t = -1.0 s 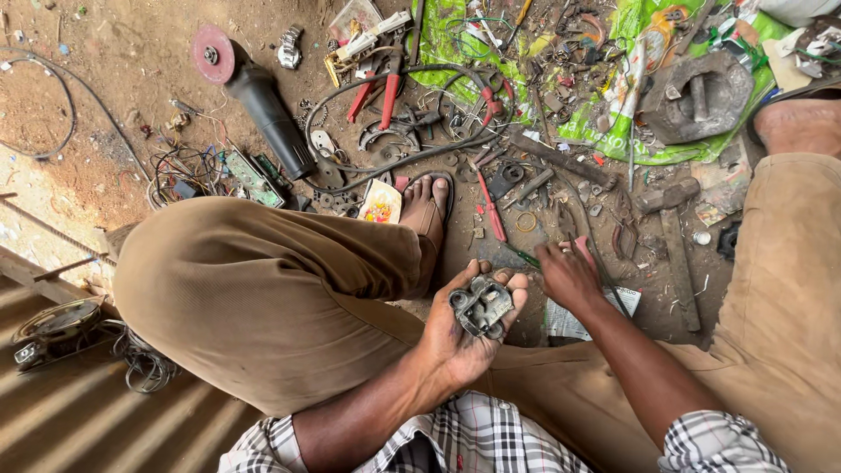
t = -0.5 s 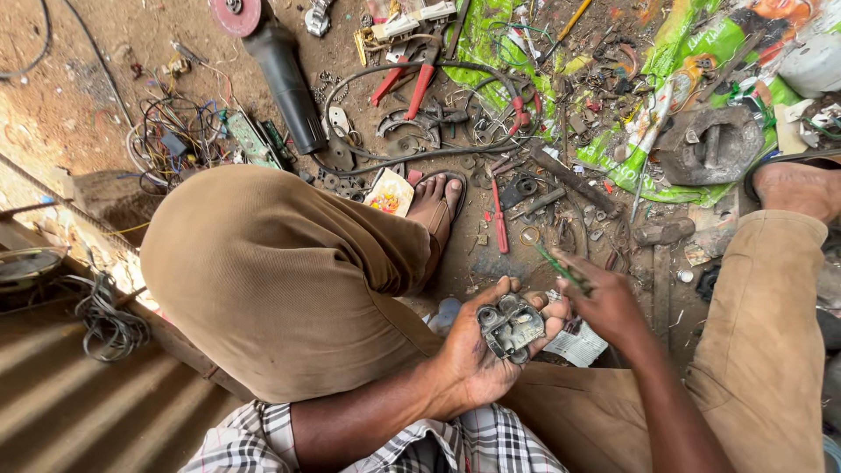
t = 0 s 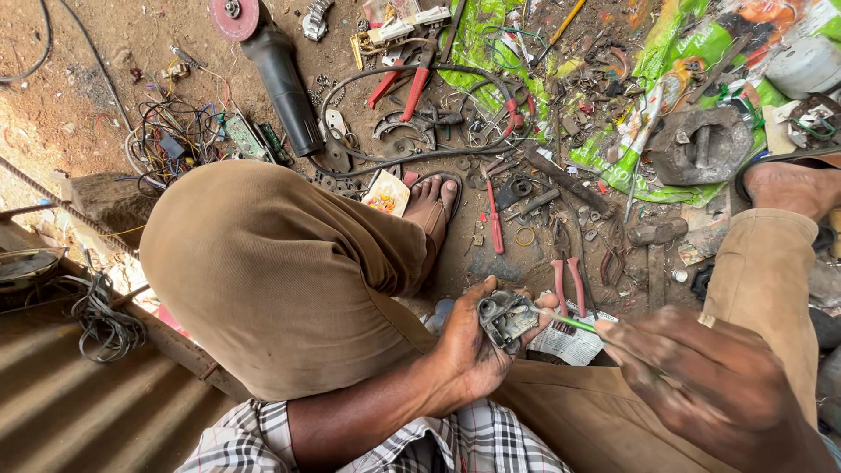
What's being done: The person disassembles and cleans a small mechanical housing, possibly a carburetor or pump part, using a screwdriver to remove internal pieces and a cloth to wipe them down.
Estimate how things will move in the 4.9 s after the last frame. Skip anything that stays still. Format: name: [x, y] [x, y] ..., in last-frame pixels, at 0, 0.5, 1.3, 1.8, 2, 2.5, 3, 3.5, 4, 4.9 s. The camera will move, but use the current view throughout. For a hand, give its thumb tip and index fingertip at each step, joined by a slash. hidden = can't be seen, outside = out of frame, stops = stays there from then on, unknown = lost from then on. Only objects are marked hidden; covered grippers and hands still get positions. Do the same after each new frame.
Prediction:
small gray metal housing: [507, 319] [511, 316] [509, 314] [497, 303] [490, 306] [479, 304] [479, 304] [466, 302] [465, 304] [467, 310]
green-handled screwdriver: [576, 325] [565, 318] [559, 313] [550, 317] [530, 320] [519, 319] [523, 320] [504, 317] [513, 321] [515, 321]
left hand: [490, 278]/[515, 293] [489, 281]/[506, 277] [494, 280]/[501, 278] [485, 275]/[479, 275] [478, 278]/[470, 275] [469, 283]/[456, 271] [471, 277]/[464, 276] [468, 278]/[450, 274] [465, 279]/[450, 278] [460, 279]/[469, 278]
right hand: [632, 361]/[627, 323] [590, 348]/[588, 320] [567, 337]/[573, 307] [545, 323]/[548, 309] [524, 321]/[517, 325] [510, 322]/[509, 319] [516, 323]/[517, 318] [502, 323]/[498, 314] [502, 322]/[501, 309] [523, 355]/[524, 328]

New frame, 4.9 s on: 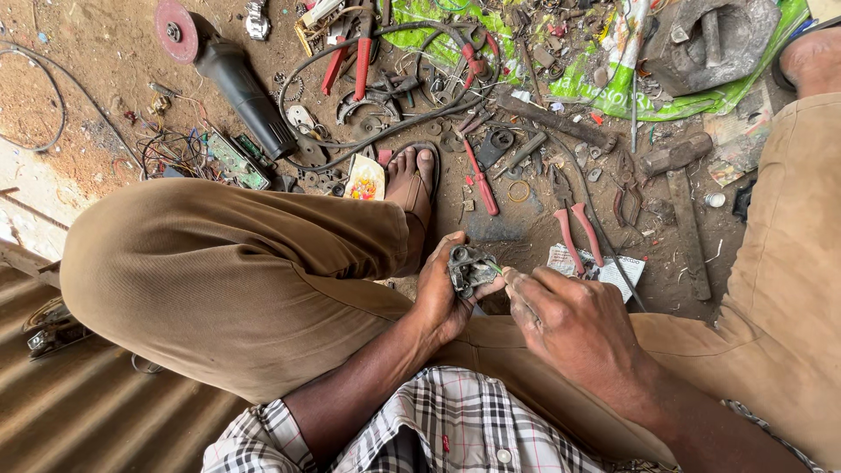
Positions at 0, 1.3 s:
right hand: [518, 309]/[516, 281] [503, 280]/[507, 282]

